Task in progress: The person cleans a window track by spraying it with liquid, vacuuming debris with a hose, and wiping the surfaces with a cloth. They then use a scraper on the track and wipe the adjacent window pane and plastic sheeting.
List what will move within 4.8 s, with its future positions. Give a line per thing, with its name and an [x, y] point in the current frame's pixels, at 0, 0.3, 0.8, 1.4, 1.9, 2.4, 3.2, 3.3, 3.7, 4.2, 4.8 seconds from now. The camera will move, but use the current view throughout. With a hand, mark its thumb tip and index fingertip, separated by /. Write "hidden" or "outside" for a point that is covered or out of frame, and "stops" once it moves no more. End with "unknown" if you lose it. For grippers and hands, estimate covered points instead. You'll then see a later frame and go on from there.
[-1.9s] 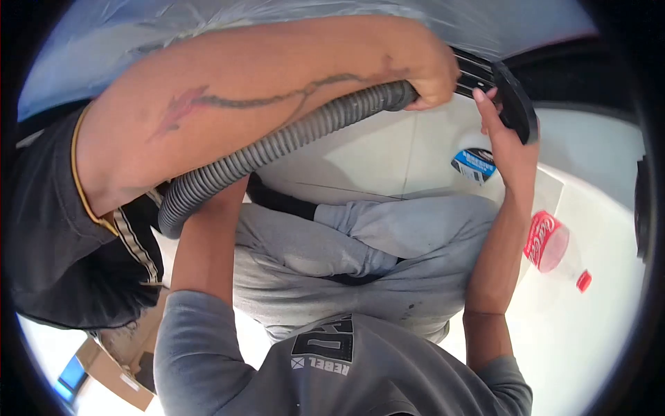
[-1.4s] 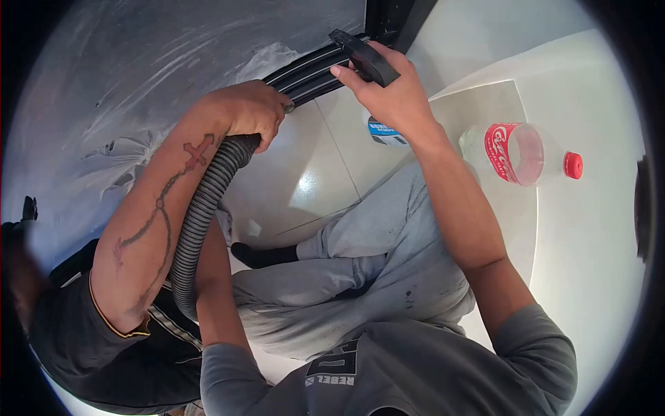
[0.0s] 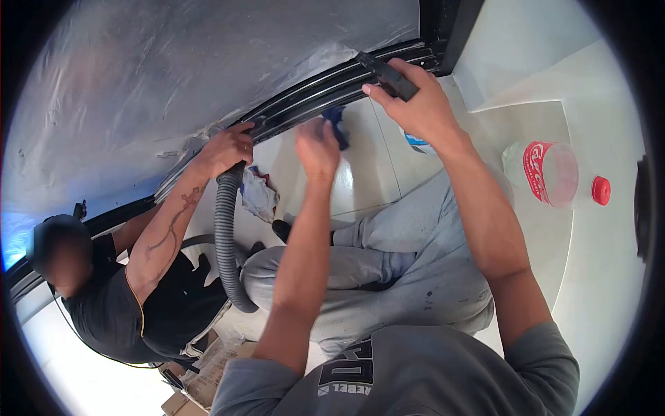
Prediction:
white spray bottle with black trigger: [397, 83] [386, 85] [399, 82] [396, 82] [401, 82] [353, 120] [345, 116] [348, 112] [362, 103] [376, 96] [368, 96]
blue, grey and red cloth: [335, 125] [299, 105] [355, 68] [309, 106] [320, 95] [246, 134] [319, 95] [329, 87] [271, 116] [301, 100] [327, 92]
left hand: [327, 124]/[319, 121] [292, 97]/[285, 100] [380, 70]/[373, 67] [299, 97]/[295, 100] [313, 90]/[305, 89] [241, 131]/[234, 133] [316, 92]/[308, 89] [322, 89]/[315, 85] [265, 112]/[258, 114] [295, 98]/[287, 96] [317, 90]/[311, 90]
right hand: [363, 93]/[387, 70] [356, 98]/[381, 69] [367, 86]/[387, 67] [364, 89]/[382, 75] [364, 92]/[391, 72] [347, 127]/[355, 113] [330, 125]/[346, 111] [331, 121]/[348, 106] [339, 113]/[359, 91] [347, 113]/[368, 90] [341, 111]/[358, 93]

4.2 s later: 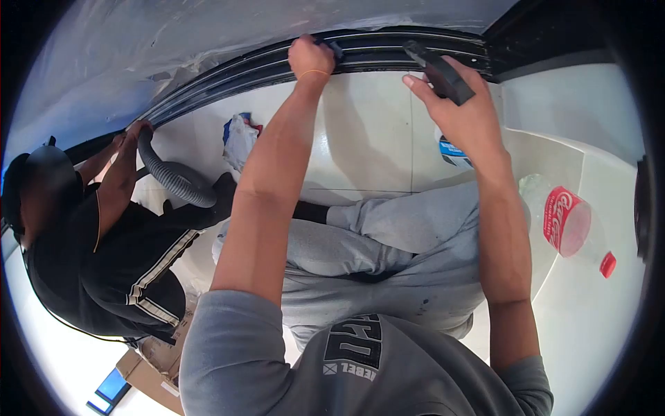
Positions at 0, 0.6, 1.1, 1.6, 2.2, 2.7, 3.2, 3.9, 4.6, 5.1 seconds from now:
white spray bottle with black trigger: [445, 80] [442, 77] [451, 85] [451, 84] [439, 90] [433, 88] [425, 84] [411, 86] [397, 86] [395, 83]
blue, grey and red cloth: [330, 50] [365, 51] [280, 59] [329, 48] [235, 61] [253, 53] [261, 55] [383, 12] [420, 32] [429, 31]
left hand: [324, 46]/[314, 41] [355, 44]/[347, 42] [279, 52]/[262, 57] [321, 42]/[306, 45] [229, 58]/[221, 58] [249, 42]/[245, 43] [270, 64]/[261, 50] [372, 22]/[381, 5] [401, 32]/[416, 21] [419, 31]/[426, 23]
right hand: [409, 85]/[433, 68] [408, 82]/[427, 69] [409, 87]/[430, 87] [403, 87]/[424, 87] [403, 91]/[426, 72] [404, 89]/[424, 75] [409, 89]/[425, 73] [399, 92]/[415, 84] [411, 100]/[415, 94] [398, 99]/[412, 91]

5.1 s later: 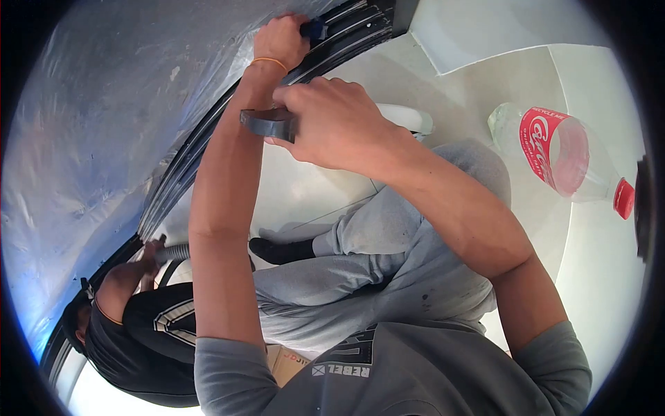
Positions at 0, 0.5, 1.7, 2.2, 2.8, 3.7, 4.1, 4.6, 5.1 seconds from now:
white spray bottle with black trigger: [272, 124] [277, 116] [284, 114] [292, 115] [298, 106] [285, 122] [283, 128] stops
blue, grey and red cloth: [313, 30] [324, 42] [287, 60] [195, 156] [276, 70] [278, 63] [288, 59] [289, 60] [294, 56]
left hand: [303, 37]/[306, 23] [312, 51]/[310, 34] [268, 69]/[274, 52] [189, 171]/[183, 157] [264, 84]/[261, 62] [260, 71]/[266, 53] [272, 64]/[278, 48] [269, 76]/[275, 54] [285, 73]/[282, 52]
right hand: [282, 136]/[295, 117] [285, 130]/[300, 114] [282, 132]/[294, 104] [275, 134]/[289, 105] [279, 127]/[294, 96] [282, 138]/[297, 118] [280, 145]/[294, 124] [281, 144]/[292, 123] [280, 148]/[288, 122]

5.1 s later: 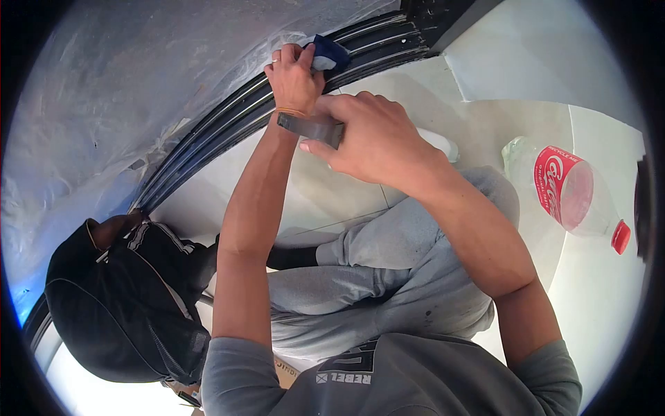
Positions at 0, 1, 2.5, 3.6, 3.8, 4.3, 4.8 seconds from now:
white spray bottle with black trigger: [317, 129] [307, 135] [295, 138] [333, 234] [361, 226] [342, 203] [312, 257]
blue, grey and red cloth: [326, 54] [205, 126] [289, 65] [163, 241] [172, 222] [171, 236] [171, 249]
left hand: [313, 71]/[314, 48] [201, 133]/[200, 124] [272, 75]/[275, 69] [157, 253]/[162, 226] [162, 231]/[160, 210] [161, 246]/[164, 224] [163, 259]/[165, 239]
right hand: [313, 150]/[322, 123] [309, 146]/[327, 118] [314, 143]/[339, 110] [321, 151]/[334, 125] [331, 119]/[345, 105] [325, 108]/[339, 85] [325, 163]/[347, 146]

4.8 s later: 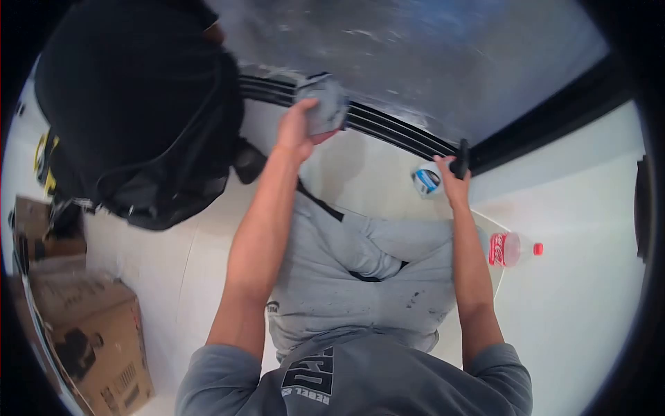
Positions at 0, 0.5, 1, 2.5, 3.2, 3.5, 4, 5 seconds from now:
white spray bottle with black trigger: [436, 174] [453, 170] [450, 152] stops
blue, grey and red cloth: [323, 105] [297, 101] [330, 103] [371, 108] [367, 108] [361, 106] [360, 110] [367, 105]
left hand: [315, 100]/[322, 98] [292, 92]/[293, 88] [321, 96]/[329, 89] [387, 112]/[377, 117] [393, 143]/[387, 145] [383, 143]/[382, 141] [382, 139]/[381, 138] [387, 138]/[381, 138]
right hand: [438, 159]/[444, 162] [435, 172]/[450, 164] [434, 210]/[448, 198] [387, 122]/[385, 118] [373, 112]/[374, 102] [371, 112]/[368, 101] [361, 118]/[362, 105] [375, 112]/[372, 101]

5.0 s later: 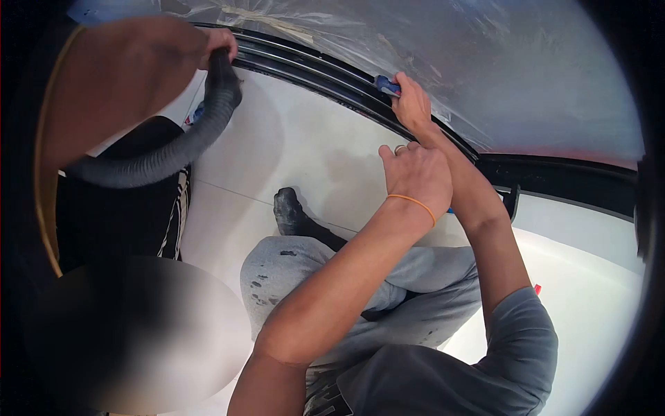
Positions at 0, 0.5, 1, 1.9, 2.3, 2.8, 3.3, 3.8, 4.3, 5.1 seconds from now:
blue, grey and red cloth: [387, 85] [380, 89] [377, 87] [373, 81] [368, 77] [374, 85] [320, 57] [383, 86] [363, 75] [397, 96]
left hand: [437, 171]/[425, 163] [438, 174]/[425, 166] [438, 176]/[425, 167] [440, 179]/[425, 169] [443, 179]/[427, 165] [445, 177]/[429, 162] [436, 164]/[428, 153] [415, 153]/[412, 140] [419, 138]/[419, 130] [418, 139]/[418, 131]
right hand: [396, 96]/[394, 81] [383, 101]/[378, 82] [382, 99]/[376, 81] [372, 86]/[378, 78] [370, 79]/[372, 73] [380, 92]/[368, 79] [336, 62]/[324, 57] [395, 94]/[386, 88] [376, 79]/[366, 73] [404, 100]/[397, 93]

